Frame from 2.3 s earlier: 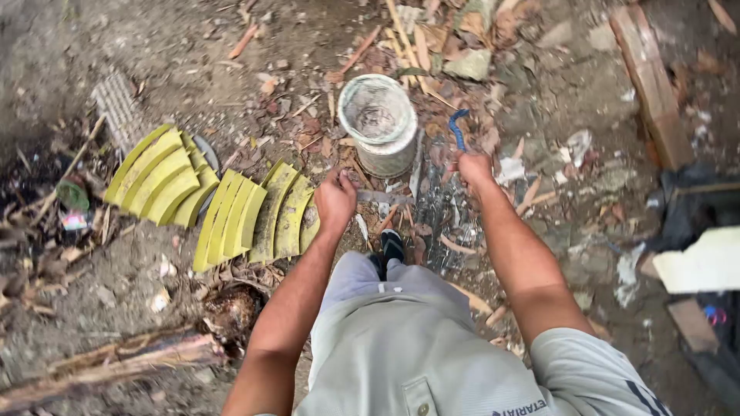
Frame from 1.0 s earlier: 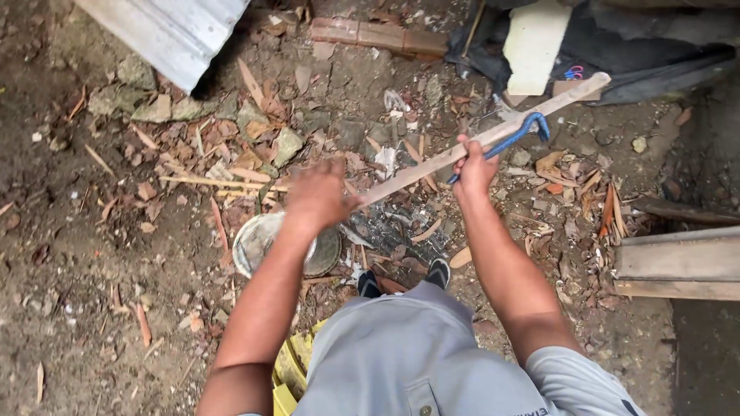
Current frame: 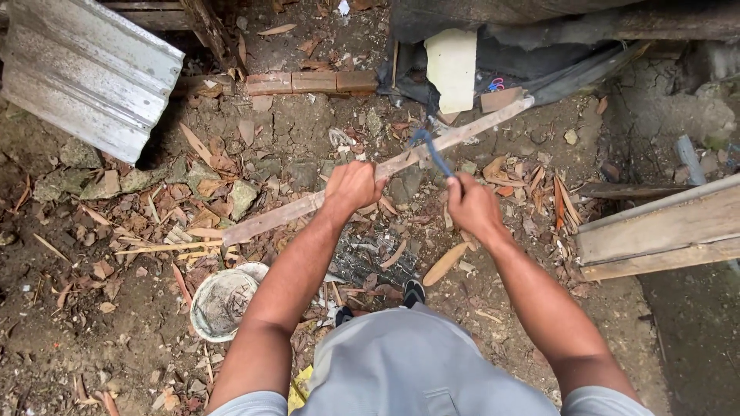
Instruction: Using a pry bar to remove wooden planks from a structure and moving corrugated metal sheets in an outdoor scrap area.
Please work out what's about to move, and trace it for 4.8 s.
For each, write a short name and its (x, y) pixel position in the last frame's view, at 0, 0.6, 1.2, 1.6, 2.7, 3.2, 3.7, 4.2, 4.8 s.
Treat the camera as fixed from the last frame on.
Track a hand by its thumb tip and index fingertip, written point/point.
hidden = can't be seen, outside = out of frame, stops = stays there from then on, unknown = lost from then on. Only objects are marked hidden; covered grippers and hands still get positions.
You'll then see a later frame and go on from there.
long narrow wooden slat: (382, 171) (387, 164) (386, 162) (390, 157) (390, 152) (382, 154) (378, 146) (376, 147) (381, 135)
blue pry bar: (442, 164) (457, 132) (494, 121) (475, 130) (480, 134) (485, 129) (463, 125) (467, 122) (438, 146)
left hand: (381, 181)/(367, 182) (387, 178)/(369, 179) (385, 175)/(370, 172) (387, 174)/(369, 171) (383, 169)/(366, 164) (380, 169)/(364, 163) (374, 162)/(358, 156) (369, 163)/(356, 158) (368, 155)/(357, 144)
right hand: (453, 184)/(450, 188) (465, 156)/(465, 182) (483, 147)/(478, 167) (474, 149)/(476, 164) (479, 150)/(482, 157) (480, 147)/(484, 158) (462, 142)/(470, 148) (467, 137)/(472, 144) (448, 161)/(456, 169)

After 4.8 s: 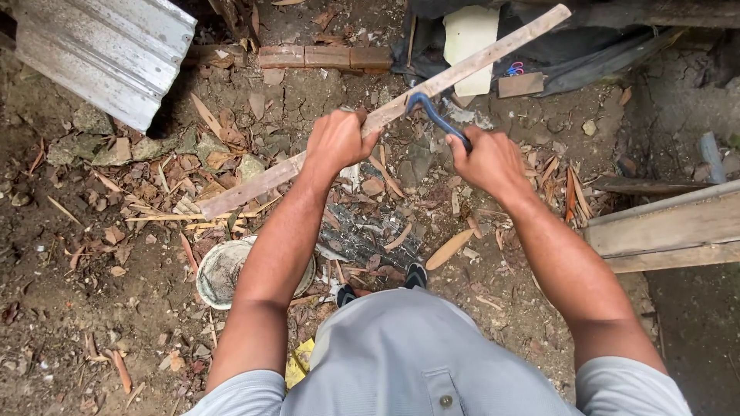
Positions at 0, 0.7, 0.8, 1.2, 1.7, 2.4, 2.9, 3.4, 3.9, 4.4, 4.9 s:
long narrow wooden slat: (386, 113) (388, 119) (388, 116) (393, 118) (387, 123) (385, 121) (384, 129) (385, 139) (380, 160) (418, 153) (500, 146)
blue pry bar: (445, 125) (460, 102) (477, 93) (460, 108) (464, 108) (515, 83) (480, 101) (447, 138) (466, 164) (489, 154) (551, 183)
left hand: (372, 134)/(361, 123) (378, 137)/(365, 128) (379, 137)/(365, 128) (378, 137)/(368, 126) (378, 140)/(364, 133) (376, 139)/(365, 129) (377, 143)/(364, 138) (385, 155)/(369, 145) (384, 172)/(365, 168) (423, 171)/(401, 155) (503, 162)/(483, 138)
right hand: (455, 140)/(463, 149) (463, 119)/(467, 128) (474, 110)/(480, 118) (464, 129)/(469, 144) (472, 130)/(480, 143) (503, 100)/(506, 109) (477, 120)/(482, 133) (457, 158)/(453, 179) (466, 181)/(470, 203) (488, 173)/(484, 187) (548, 192)/(543, 214)

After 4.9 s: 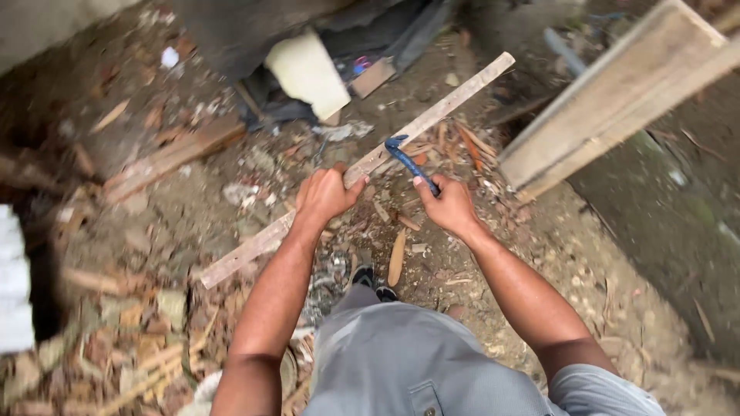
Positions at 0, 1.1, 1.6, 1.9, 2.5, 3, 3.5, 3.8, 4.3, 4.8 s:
long narrow wooden slat: (358, 171) (665, 78) (699, 46) outside outside outside outside outside stops
blue pry bar: (416, 171) outside outside outside outside outside outside outside outside outside
left hand: (367, 182)/(344, 173) (694, 84)/(658, 78) (736, 44)/(696, 43) outside outside outside outside outside stops
right hand: (417, 180)/(430, 196) outside/(728, 232) outside outside outside outside outside outside outside outside

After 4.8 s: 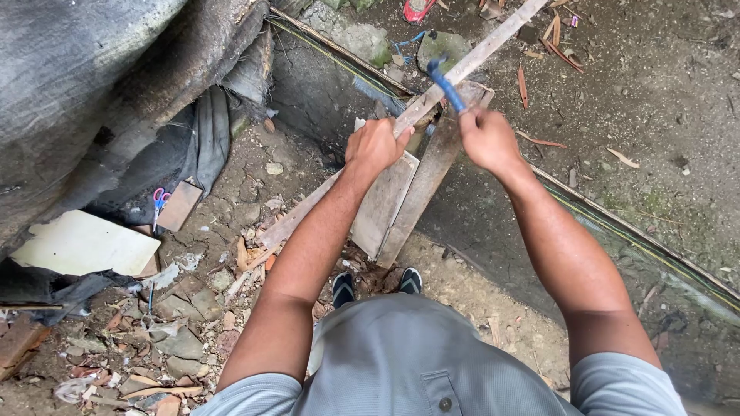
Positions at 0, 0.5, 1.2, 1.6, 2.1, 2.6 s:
blue pry bar: (453, 97) (448, 85) (448, 117) (448, 119) (447, 118) (470, 63)
right hand: (465, 117)/(463, 134) (454, 109)/(456, 125) (458, 138)/(463, 141) (460, 141)/(467, 144) (457, 133)/(465, 134) (488, 51)/(455, 57)

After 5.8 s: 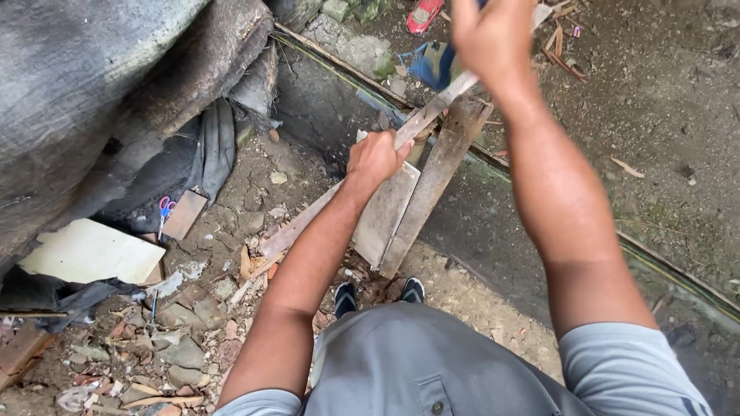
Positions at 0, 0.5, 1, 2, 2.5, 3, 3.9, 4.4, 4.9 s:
blue pry bar: (458, 40) (457, 37) (456, 32) (441, 53) (446, 55) (445, 61) (444, 72) (443, 68) hidden

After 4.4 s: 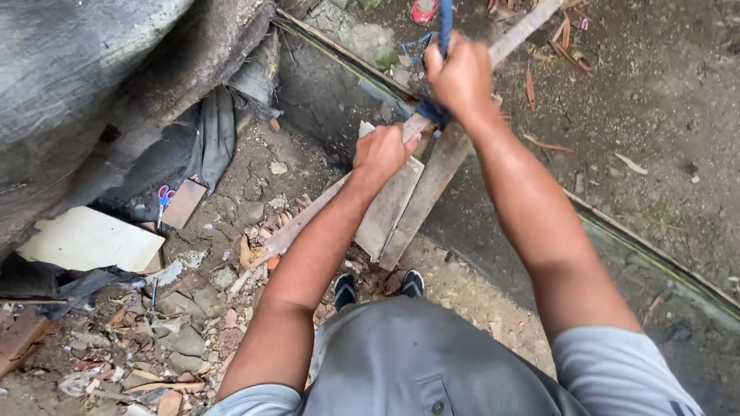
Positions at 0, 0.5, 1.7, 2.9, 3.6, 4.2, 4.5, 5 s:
long narrow wooden slat: (412, 127) (408, 132) (336, 144) (252, 263) (291, 314) (297, 321) (289, 302) (281, 309)
blue pry bar: (443, 55) hidden (475, 86) (309, 230) (332, 267) (322, 260) (328, 244) (317, 245)
left hand: (418, 140)/(399, 139) (416, 141)/(398, 142) (353, 131)/(346, 136) (252, 266)/(255, 266) (296, 303)/(298, 297) (302, 297)/(305, 295) (292, 281)/(294, 292) (287, 293)/(286, 303)

